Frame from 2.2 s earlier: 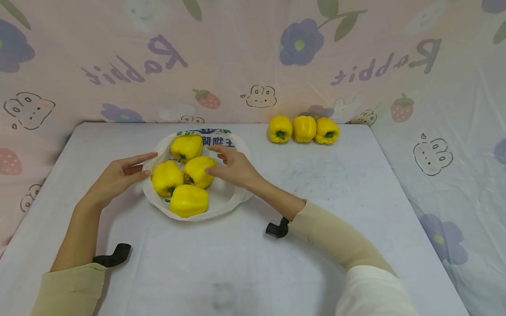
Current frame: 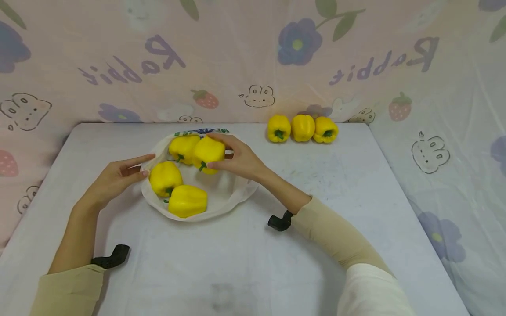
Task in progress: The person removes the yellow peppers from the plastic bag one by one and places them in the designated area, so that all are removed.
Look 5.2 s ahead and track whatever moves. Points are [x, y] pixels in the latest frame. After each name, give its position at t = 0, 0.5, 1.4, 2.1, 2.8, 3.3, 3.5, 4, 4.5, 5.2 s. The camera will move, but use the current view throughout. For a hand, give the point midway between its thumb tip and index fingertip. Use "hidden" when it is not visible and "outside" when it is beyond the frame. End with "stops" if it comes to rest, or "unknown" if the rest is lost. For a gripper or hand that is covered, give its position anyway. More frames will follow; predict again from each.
yellow bell pepper: [208, 154] [229, 149] [264, 146] [278, 149] stops
right hand: [209, 149] [230, 144] [269, 142] [283, 147] [285, 150] [288, 145] [289, 139] [275, 139] [247, 144] [221, 144]

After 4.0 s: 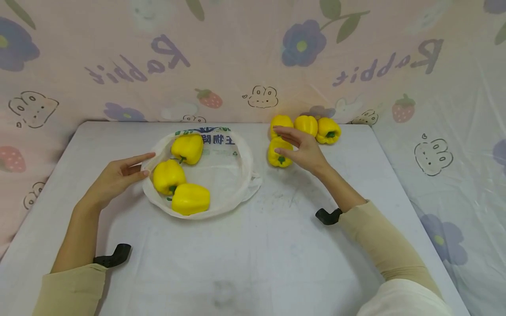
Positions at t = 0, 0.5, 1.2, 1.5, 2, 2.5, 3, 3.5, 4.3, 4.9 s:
right hand: [277, 139] [250, 144] [224, 143] [216, 142] [205, 143] [197, 144] [195, 146] stops

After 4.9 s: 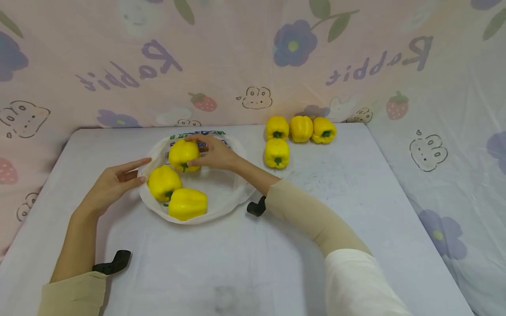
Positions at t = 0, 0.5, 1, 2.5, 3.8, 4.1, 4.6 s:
yellow bell pepper: [183, 155] [189, 154] [203, 151] [263, 133] [300, 138] [304, 141] [303, 148]
right hand: [187, 152] [192, 150] [207, 146] [268, 129] [306, 133] [311, 136] [311, 146]

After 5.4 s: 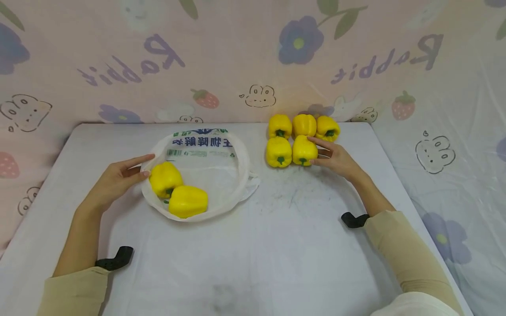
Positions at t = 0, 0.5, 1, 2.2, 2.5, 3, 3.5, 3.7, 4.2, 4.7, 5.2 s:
right hand: [312, 150] [314, 149] [320, 143] [288, 149] [273, 155] [248, 167] [228, 175] [219, 178] [199, 189] [187, 197] [187, 200]

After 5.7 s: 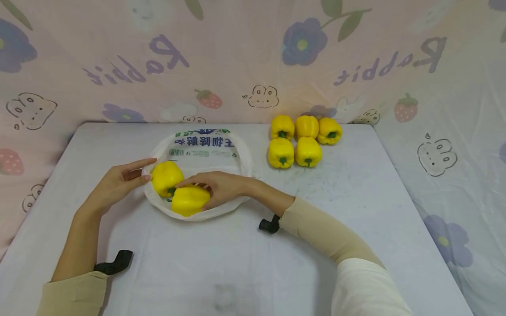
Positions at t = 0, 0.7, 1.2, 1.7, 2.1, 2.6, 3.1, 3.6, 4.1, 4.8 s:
yellow bell pepper: [191, 200] [199, 191] [215, 171] [239, 155] [263, 145] [290, 135] [309, 134] [326, 135] [336, 140] [335, 150]
right hand: [190, 199] [200, 189] [218, 168] [242, 152] [267, 140] [296, 134] [315, 132] [332, 130] [343, 136] [340, 144]

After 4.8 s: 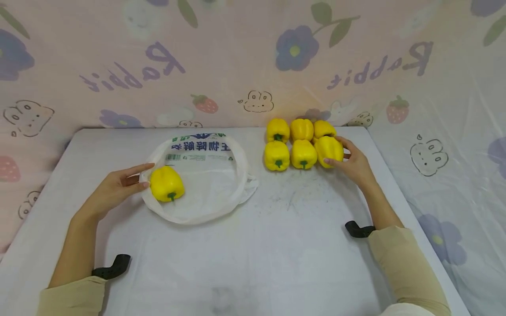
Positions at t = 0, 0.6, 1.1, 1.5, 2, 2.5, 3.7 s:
right hand: [334, 146] [329, 148] [333, 147] [338, 143] [334, 140] [315, 139] [249, 149]

